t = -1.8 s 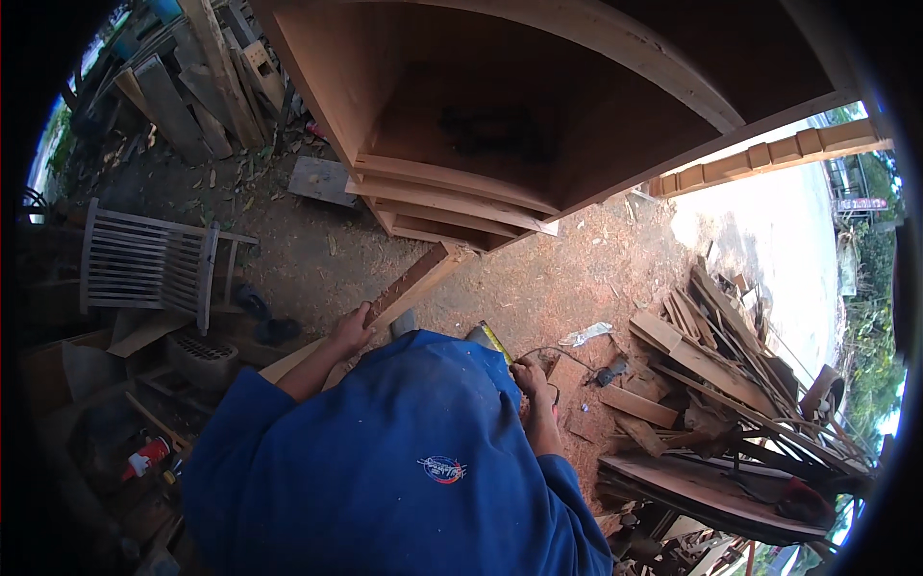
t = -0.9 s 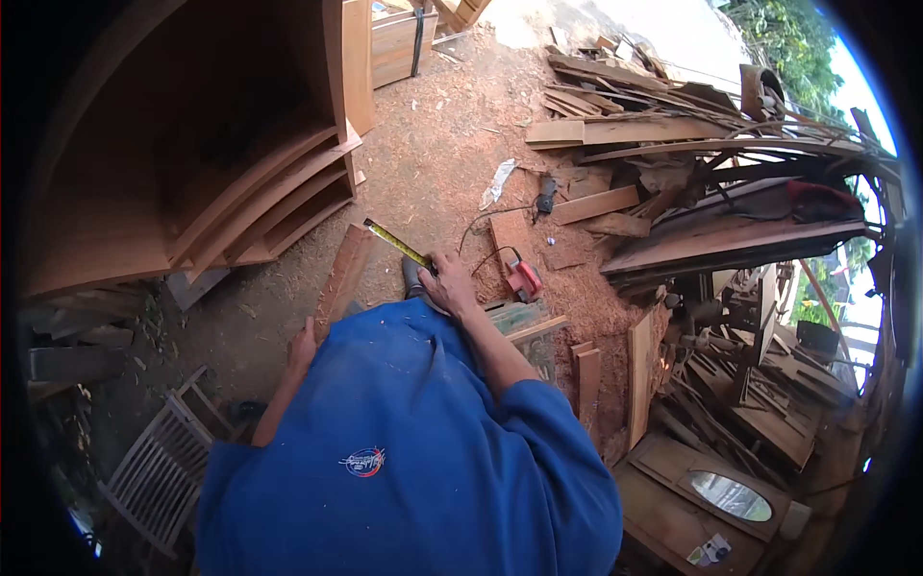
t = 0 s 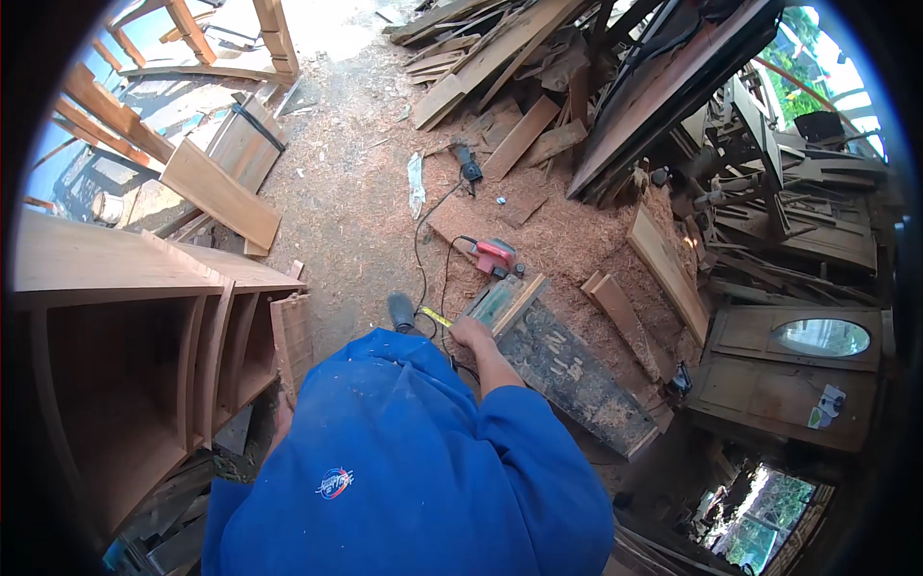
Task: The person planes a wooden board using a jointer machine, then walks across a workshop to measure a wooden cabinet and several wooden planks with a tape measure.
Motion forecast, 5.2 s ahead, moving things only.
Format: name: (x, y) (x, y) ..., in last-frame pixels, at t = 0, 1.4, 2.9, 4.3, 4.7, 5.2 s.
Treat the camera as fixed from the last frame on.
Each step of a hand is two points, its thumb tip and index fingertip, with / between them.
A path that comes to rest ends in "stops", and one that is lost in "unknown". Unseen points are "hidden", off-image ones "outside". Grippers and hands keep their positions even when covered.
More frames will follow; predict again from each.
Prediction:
long brown wooden plank: (293, 357) (309, 326) (500, 370) (576, 368) (559, 377) (559, 378)
tape measure with yellow blade: (459, 330) (436, 458) hidden hidden (553, 500) (580, 439)
left hand: (299, 404)/(281, 393) (294, 356)/(285, 336) (461, 366)/(473, 350) (560, 348)/(552, 340) (543, 374)/(525, 366) (556, 396)/(553, 396)
right hand: (454, 326)/(462, 327) (440, 454)/(436, 460) (438, 495)/(434, 496) (529, 493)/(521, 494) (553, 494)/(550, 495) (578, 436)/(577, 433)

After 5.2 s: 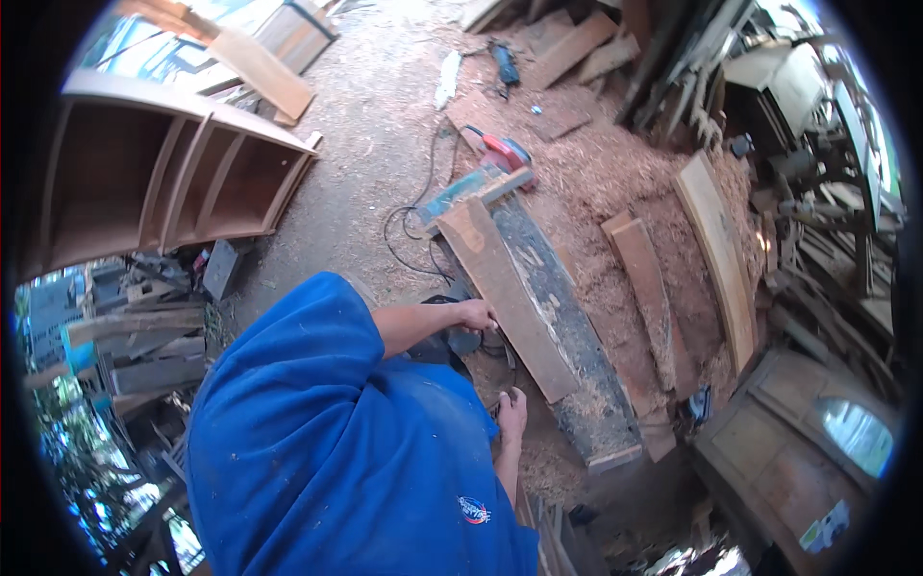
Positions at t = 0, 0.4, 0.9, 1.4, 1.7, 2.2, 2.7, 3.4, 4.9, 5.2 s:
tape measure with yellow blade: (509, 399) (458, 333) (333, 338) (158, 321) (144, 299) (159, 284) (163, 281) (173, 281) (155, 281) (147, 291)
left hand: (497, 326)/(496, 326) (464, 326)/(476, 318) (345, 341)/(347, 332) (171, 305)/(176, 303) (151, 279)/(155, 284) (158, 268)/(163, 278) (157, 263)/(162, 273) unknown
right hand: (505, 393)/(510, 390) (441, 343)/(452, 318) (344, 346)/(352, 336) (237, 111)/(241, 113) (219, 89)/(222, 92) (225, 89)/(230, 88) (231, 85)/(235, 84) (212, 94)/(217, 98) (221, 92)/(225, 93) (222, 103)/(226, 104)

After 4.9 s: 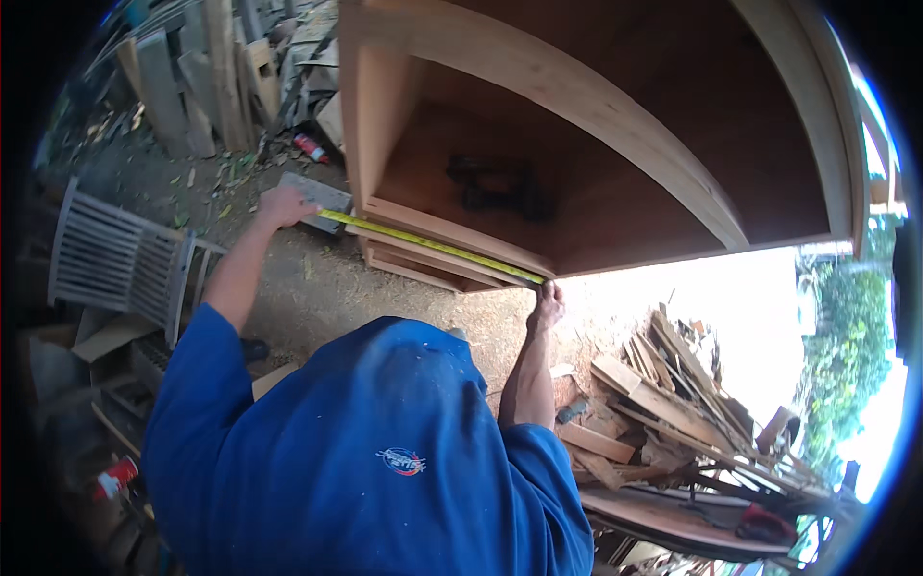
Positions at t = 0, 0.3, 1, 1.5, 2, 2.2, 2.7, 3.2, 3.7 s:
tape measure with yellow blade: (293, 213) (282, 228) (297, 292) (286, 305) (316, 276) (329, 243) (291, 190) (297, 206) (342, 250)
left hand: (321, 210)/(297, 209) (303, 224)/(282, 231) (289, 294)/(270, 296) (302, 302)/(282, 306) (335, 274)/(314, 278) (330, 251)/(313, 255) (285, 199)/(266, 200) (306, 208)/(286, 208) (360, 268)/(343, 256)
right hand: (552, 283)/(548, 281) (539, 283)/(535, 281) (494, 365)/(492, 362) (512, 368)/(513, 367) (535, 346)/(536, 344) (558, 318)/(560, 314) (563, 279)/(567, 273) (573, 310)/(579, 304) (472, 452)/(480, 464)

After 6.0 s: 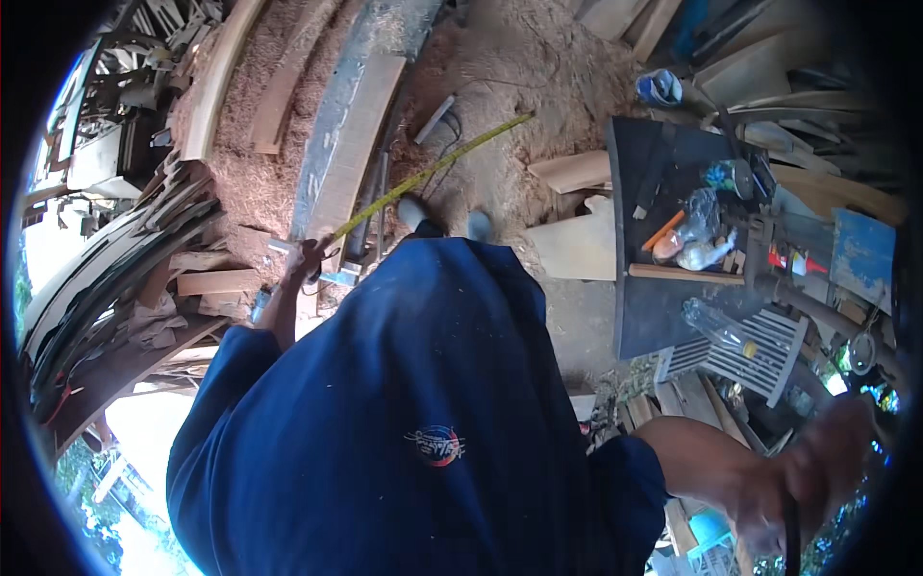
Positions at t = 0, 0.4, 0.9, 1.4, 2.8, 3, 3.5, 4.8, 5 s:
tape measure with yellow blade: (309, 265) (310, 276) (310, 292) (321, 329) (334, 308) (332, 309) (333, 311) (328, 308) (335, 314)
orange carpenter's pencil: (663, 230) (663, 230) (663, 230) (683, 227) (390, 119) (409, 106) (393, 89) (451, 126) (460, 133)
thin black pen: (792, 530) (675, 278) hidden hidden hidden hidden hidden hidden hidden
left hand: (324, 239)/(321, 260) (322, 245)/(319, 269) (315, 261)/(317, 283) (316, 297)/(325, 317) (332, 278)/(338, 300) (330, 278)/(337, 299) (332, 283)/(339, 301) (327, 278)/(334, 299) (335, 286)/(342, 306)
right hand: (756, 521)/(784, 465) (649, 294)/(643, 302) (667, 261)/(667, 279) (671, 231)/(676, 243) (383, 103)/(391, 107) (396, 104)/(405, 101) (402, 88)/(398, 86) (447, 106)/(455, 108) (470, 137)/(464, 124)

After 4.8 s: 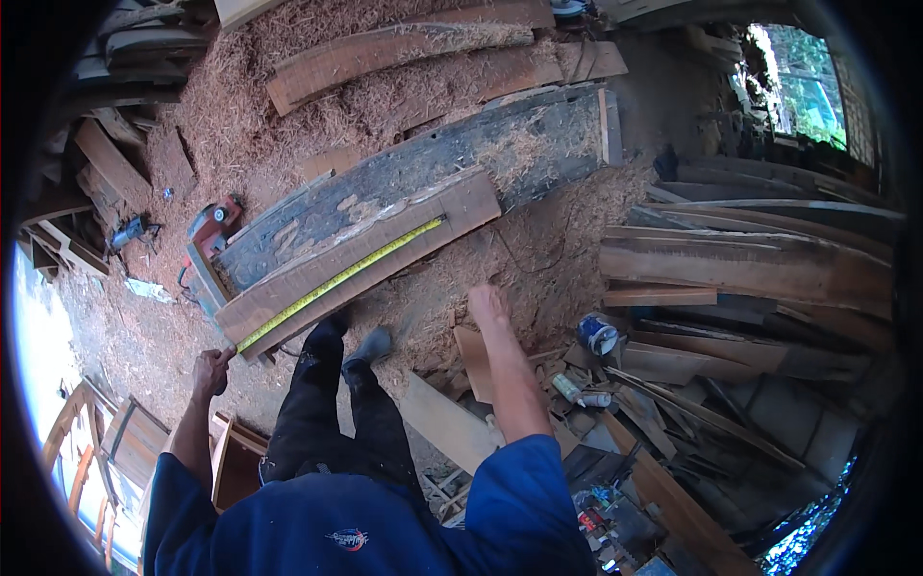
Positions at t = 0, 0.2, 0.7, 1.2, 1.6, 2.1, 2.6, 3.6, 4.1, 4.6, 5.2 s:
tape measure with yellow blade: (216, 380) (220, 389) (273, 404) (267, 384) (242, 383) (246, 362) (238, 360) (236, 344) (260, 368) (263, 381) (367, 312)
orange carpenter's pencil: (463, 318) (464, 330) (454, 375) (477, 395) (500, 415) (470, 438) (466, 436) (546, 491) (546, 491) (546, 491) hidden
left hand: (232, 348)/(225, 369) (235, 360)/(230, 380) (301, 402)/(298, 401) (295, 389)/(295, 384) (262, 388)/(263, 362) (265, 354)/(257, 347) (253, 354)/(251, 350) (250, 336)/(252, 332) (279, 367)/(281, 363) (286, 367)/(280, 360) (394, 310)/(385, 300)
right hand: (475, 293)/(477, 297) (468, 342)/(472, 321) (443, 383)/(451, 363) (472, 411)/(482, 391) (500, 434)/(505, 420) (470, 449)/(472, 437) (468, 452)/(472, 442) (540, 482)/(553, 479) (461, 441)/(464, 430) (475, 397)/(475, 381) (545, 393)/(545, 378)

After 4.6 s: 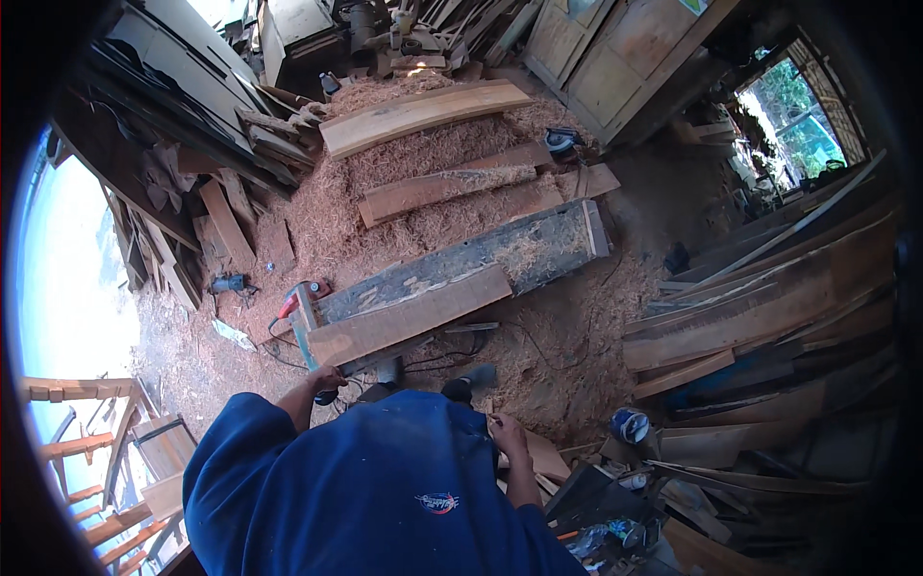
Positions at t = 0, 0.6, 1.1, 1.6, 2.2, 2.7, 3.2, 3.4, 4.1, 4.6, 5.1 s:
tape measure with yellow blade: (326, 395) (418, 355) (460, 333) (500, 310) (504, 306) (570, 328) (634, 267) (628, 291) (633, 351) (656, 264) (628, 233)
left hand: (348, 387)/(344, 384) (437, 356)/(432, 352) (468, 341)/(460, 336) (521, 308)/(510, 306) (516, 289)/(506, 293) (575, 318)/(570, 322) (638, 257)/(632, 262) (631, 276)/(625, 281) (631, 330)/(624, 341) (651, 244)/(647, 256) (625, 214)/(620, 224)
right hand: (492, 424)/(494, 415) (556, 433)/(557, 424) (570, 430)/(569, 425) (608, 396)/(607, 395) (634, 289)/(631, 287) (644, 253)/(640, 252) (651, 260)/(648, 260) (653, 247)/(649, 246) (668, 238)/(663, 237) (676, 219)/(672, 218) (675, 181)/(673, 182)

